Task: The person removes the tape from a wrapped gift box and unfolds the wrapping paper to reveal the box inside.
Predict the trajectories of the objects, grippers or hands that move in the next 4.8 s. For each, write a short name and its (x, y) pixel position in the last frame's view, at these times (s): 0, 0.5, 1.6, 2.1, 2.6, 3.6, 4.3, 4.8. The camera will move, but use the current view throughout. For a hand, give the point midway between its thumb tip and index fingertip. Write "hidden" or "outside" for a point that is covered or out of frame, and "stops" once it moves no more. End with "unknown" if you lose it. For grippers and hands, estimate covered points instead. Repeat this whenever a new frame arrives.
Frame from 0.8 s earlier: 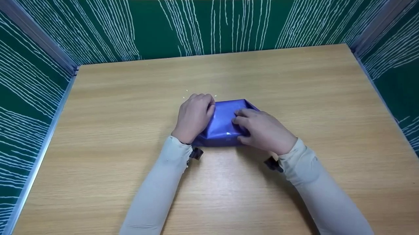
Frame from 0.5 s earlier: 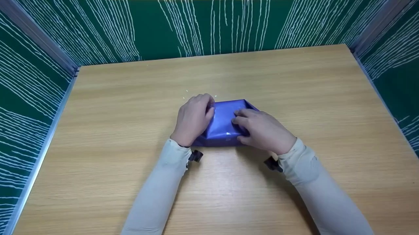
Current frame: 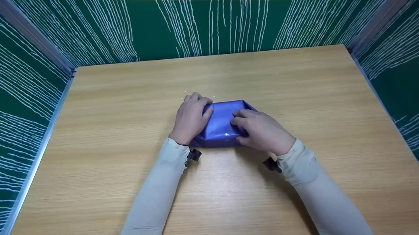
blue wrapping paper: (223, 123) (222, 123) (222, 123) (221, 123) (222, 124) (222, 124) (219, 126) (219, 135)
left hand: (221, 103) (219, 105) (218, 108) (218, 106) (219, 109) (218, 110) (212, 106) (209, 157)
right hand: (242, 131) (242, 130) (242, 131) (241, 129) (243, 119) (243, 122) (241, 124) (237, 126)

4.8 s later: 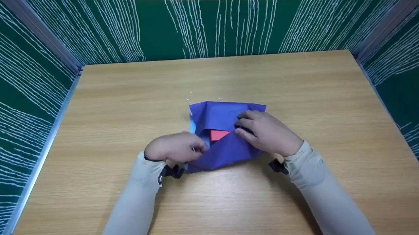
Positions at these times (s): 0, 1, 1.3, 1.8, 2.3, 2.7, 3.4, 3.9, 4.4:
blue wrapping paper: (225, 136) (227, 149) (226, 152) (231, 149) (228, 149) (231, 150) stops
left hand: (214, 158) (218, 150) (217, 151) (219, 149) (215, 142) (214, 103) (215, 126) (218, 160) (218, 160)
right hand: (243, 128) (245, 134) (237, 143) (248, 107) (258, 106) (256, 117) (263, 152) (265, 125) (259, 108)

